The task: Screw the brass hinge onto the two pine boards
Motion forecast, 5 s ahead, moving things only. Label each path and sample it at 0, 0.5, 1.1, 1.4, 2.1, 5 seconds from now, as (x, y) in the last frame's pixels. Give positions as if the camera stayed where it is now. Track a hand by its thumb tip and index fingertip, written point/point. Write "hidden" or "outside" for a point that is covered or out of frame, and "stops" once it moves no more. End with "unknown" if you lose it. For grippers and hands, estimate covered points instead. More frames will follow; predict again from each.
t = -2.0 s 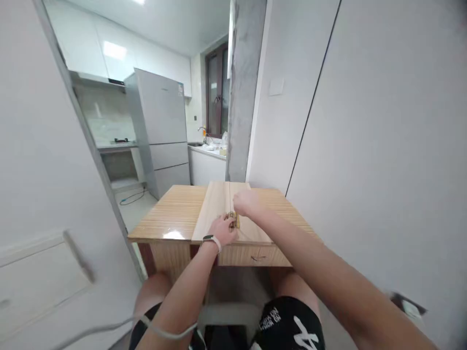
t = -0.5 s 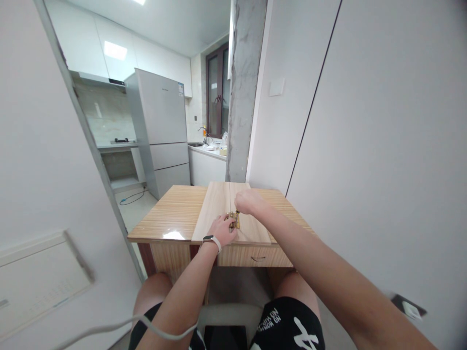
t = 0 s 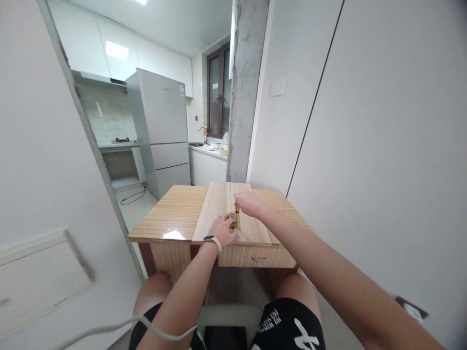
yellow and black screwdriver: (237, 210) (238, 211) (237, 210) (243, 206) (255, 197) (281, 224)
left hand: (236, 230)/(236, 222) (236, 229)/(237, 222) (236, 230)/(236, 222) (236, 230)/(237, 222) (235, 229)/(234, 217) (210, 216)/(205, 219)

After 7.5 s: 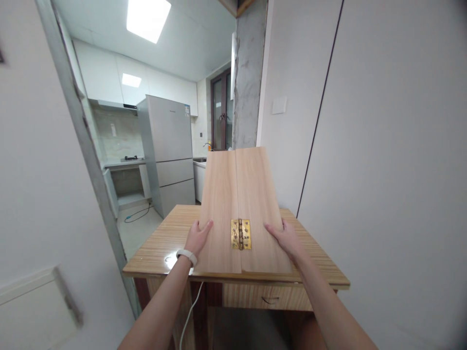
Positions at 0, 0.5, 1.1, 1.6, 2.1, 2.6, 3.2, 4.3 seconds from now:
pair of pine boards with brass hinge: (239, 204) (241, 196) (240, 191) (242, 168) (242, 170) (245, 178) (244, 170) (245, 183)
right hand: (267, 225)/(271, 219) (270, 229)/(275, 219) (270, 230)/(277, 218) (261, 214)/(270, 213) (263, 212)/(271, 211) (277, 217)/(281, 204) (272, 212)/(280, 206) (277, 220)/(280, 209)

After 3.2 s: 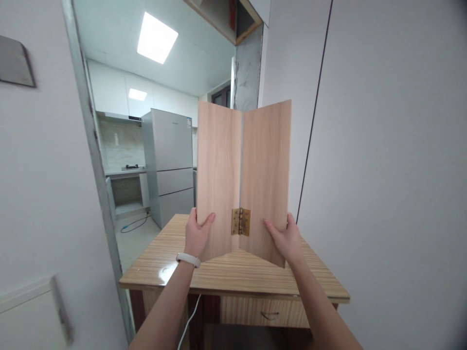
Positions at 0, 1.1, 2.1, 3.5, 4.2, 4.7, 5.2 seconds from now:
yellow and black screwdriver: (294, 269) (294, 269) (294, 269) (294, 269) (294, 269) (294, 269) (283, 265)
pair of pine boards with brass hinge: (242, 181) (243, 194) (244, 180) (236, 241) (236, 243) stops
left hand: (215, 214)/(208, 213) (211, 219)/(208, 212) (222, 221)/(215, 222) (216, 246)/(210, 244) (216, 249)/(210, 248) unknown
right hand: (268, 221)/(276, 216) (273, 229)/(276, 219) (258, 227)/(265, 229) (261, 253)/(262, 251) (260, 255)/(263, 254) (260, 255)/(268, 255) (282, 257)/(290, 255)

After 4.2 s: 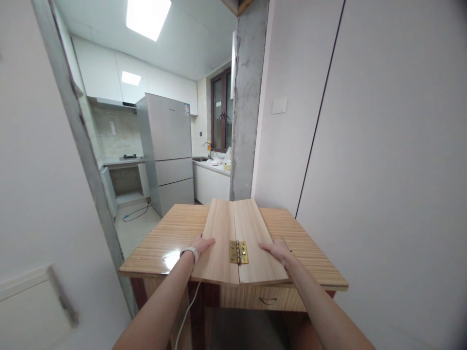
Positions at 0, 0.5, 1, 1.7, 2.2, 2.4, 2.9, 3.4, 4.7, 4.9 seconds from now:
yellow and black screwdriver: (296, 262) (296, 262) (285, 257) (271, 251) (302, 255) (316, 258) (337, 265) (337, 267) (336, 266) (330, 262)
pair of pine boards with brass hinge: (236, 233) (236, 235) (237, 235) (237, 236) (261, 238) (272, 240) (288, 245) (289, 246) (290, 248) (285, 246)
right hand: (260, 245)/(263, 244) (260, 244)/(268, 245) (282, 247)/(290, 245) (273, 252)/(274, 255) (304, 257)/(305, 261) (317, 259)/(319, 264) (337, 265)/(338, 271) (338, 268)/(341, 274) (338, 266)/(339, 274) (333, 261)/(334, 270)

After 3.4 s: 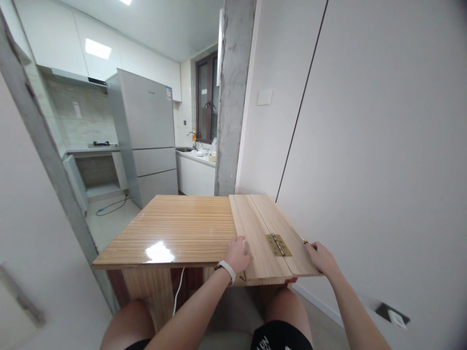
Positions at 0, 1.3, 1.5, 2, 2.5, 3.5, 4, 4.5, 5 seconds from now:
yellow and black screwdriver: (306, 243) (305, 242) (301, 239) (274, 232) (251, 232) (241, 234) (260, 213) (239, 216) (220, 215)
pair of pine boards with brass hinge: (268, 229) (268, 230) (264, 229) (243, 222) (223, 221) (216, 222) stops
left hand: (249, 253)/(245, 239) (251, 250)/(247, 244) (247, 247)/(243, 241) (224, 239)/(220, 234) (198, 235)/(194, 231) (189, 238)/(185, 232) (193, 233)/(192, 226) (206, 231)/(207, 230) (206, 233)/(207, 231)
right hand: (307, 244)/(308, 249) (307, 243)/(307, 249) (303, 239)/(303, 246) (276, 232)/(277, 241) (253, 232)/(254, 240) (243, 236)/(243, 242) (261, 216)/(262, 220) (239, 214)/(241, 216) (219, 213)/(223, 213)

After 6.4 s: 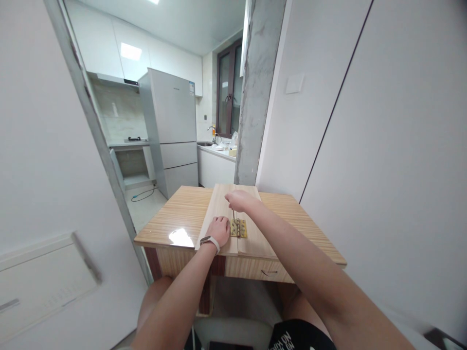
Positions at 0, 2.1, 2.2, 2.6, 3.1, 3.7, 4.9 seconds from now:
left hand: (230, 225)/(230, 223) (235, 198)/(240, 192) (235, 198)/(240, 192) (236, 197)/(243, 191) (238, 197)/(243, 192) stops
right hand: (231, 206)/(230, 204) (232, 236)/(236, 219) unknown

